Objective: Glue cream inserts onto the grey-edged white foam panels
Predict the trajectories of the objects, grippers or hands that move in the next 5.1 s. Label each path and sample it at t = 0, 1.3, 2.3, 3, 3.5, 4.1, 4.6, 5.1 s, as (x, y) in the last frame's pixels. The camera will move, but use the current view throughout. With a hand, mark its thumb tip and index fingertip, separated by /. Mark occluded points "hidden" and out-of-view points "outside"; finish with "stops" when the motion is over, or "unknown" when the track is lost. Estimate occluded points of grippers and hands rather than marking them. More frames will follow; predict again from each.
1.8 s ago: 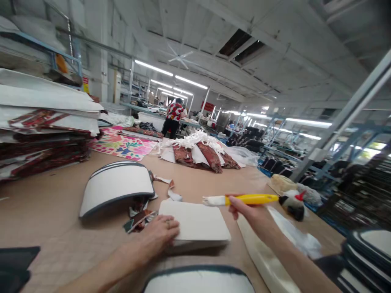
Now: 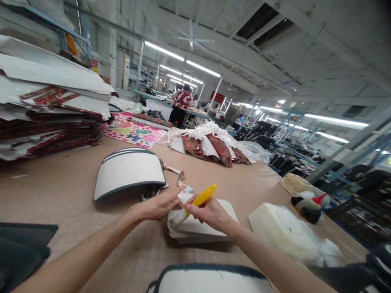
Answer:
yellow-handled glue brush: (194, 204) (221, 275) outside hidden outside outside (253, 224) (373, 237)
cream insert sheet: (203, 221) (203, 221) (203, 221) (203, 221) (203, 221) (212, 216) (209, 212) (246, 209)
left hand: (182, 201)/(186, 189) outside outside outside/(219, 281) outside/(222, 274) (192, 238)/(200, 205) (182, 221)/(193, 209) (191, 194)/(183, 181)
right hand: (188, 206)/(188, 211) (197, 280)/(200, 286) outside unknown

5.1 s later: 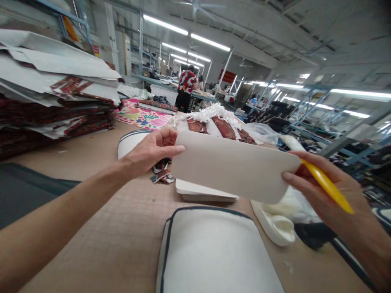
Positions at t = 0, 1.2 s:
yellow-handled glue brush: (319, 177) (318, 240)
cream insert sheet: (231, 168) (247, 258)
left hand: (183, 150)/(179, 143) (164, 267)/(172, 246)
right hand: (283, 175)/(287, 155) (284, 240)/(287, 209)

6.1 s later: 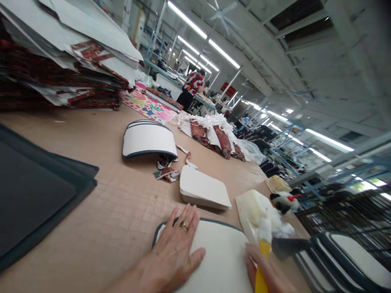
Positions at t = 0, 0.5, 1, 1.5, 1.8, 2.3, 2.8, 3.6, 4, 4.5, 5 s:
yellow-handled glue brush: (264, 254) (260, 259) (264, 269) (277, 264) (261, 252) (259, 259) (265, 268) (270, 264) (264, 260) (281, 265) (294, 278)
cream insert sheet: (211, 259) (214, 260) (215, 263) (215, 263) (215, 263) (215, 263) (217, 267) (219, 267) (214, 265) (222, 264) (231, 257)
left hand: (203, 248)/(200, 214) (207, 247)/(213, 218) (160, 258)/(169, 229) (184, 220)/(190, 203) (187, 219)/(194, 202) (175, 281)/(173, 242) (191, 286)/(173, 242) (189, 288)/(171, 228) (176, 281)/(167, 228) (189, 274)/(175, 218) (238, 266)/(201, 202)
right hand: (244, 260)/(242, 247) (251, 254)/(243, 248) (253, 261)/(247, 255) (254, 250)/(253, 240) (239, 255)/(240, 244) (240, 256)/(241, 247) (248, 260)/(246, 249) (256, 255)/(251, 245) (249, 254)/(246, 243) (263, 249)/(262, 239) (272, 267)/(270, 260)

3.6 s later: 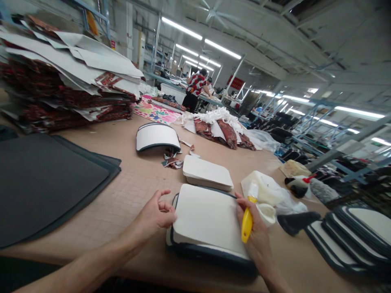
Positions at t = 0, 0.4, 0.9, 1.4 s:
yellow-handled glue brush: (249, 213) (246, 212) (257, 212) (270, 223)
cream insert sheet: (209, 218) (208, 221) (211, 216) (215, 209)
left hand: (178, 217)/(170, 191) (174, 221)/(170, 197) (179, 211)/(173, 186) (203, 196)/(187, 169)
right hand: (237, 208)/(235, 203) (233, 209)/(233, 203) (242, 202)/(243, 198) (252, 217)/(253, 213)

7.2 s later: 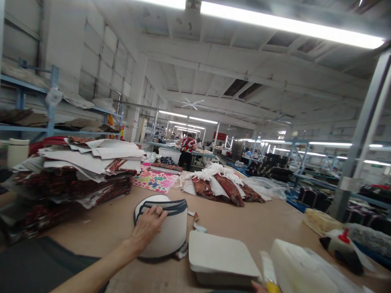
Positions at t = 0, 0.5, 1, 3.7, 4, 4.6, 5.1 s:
yellow-handled glue brush: hidden hidden hidden (326, 257) (223, 216) (252, 227) (212, 233)
grey-edged white foam panel: (164, 230) (163, 234) (129, 184) outside stops
left hand: (156, 228)/(166, 216) (152, 234)/(170, 218) (123, 177)/(121, 165) (203, 264)/(212, 264) (205, 268)/(211, 269) (206, 266)/(211, 266) (202, 227)/(205, 225)

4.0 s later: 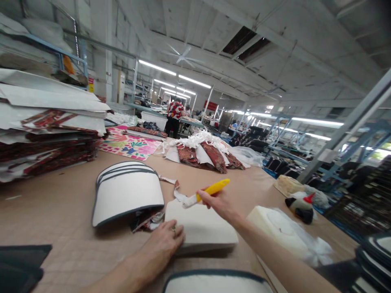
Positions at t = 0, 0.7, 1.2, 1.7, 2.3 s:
yellow-handled glue brush: (206, 192) (236, 199) (190, 212) (242, 219) (256, 248)
left hand: (178, 245)/(185, 244) (179, 244)/(186, 241) (178, 204)/(183, 198) (181, 212)/(185, 203) outside
right hand: (198, 190)/(198, 195) (230, 197)/(230, 202) (181, 212)/(182, 219) (236, 219)/(236, 225) (236, 242)/(235, 245)

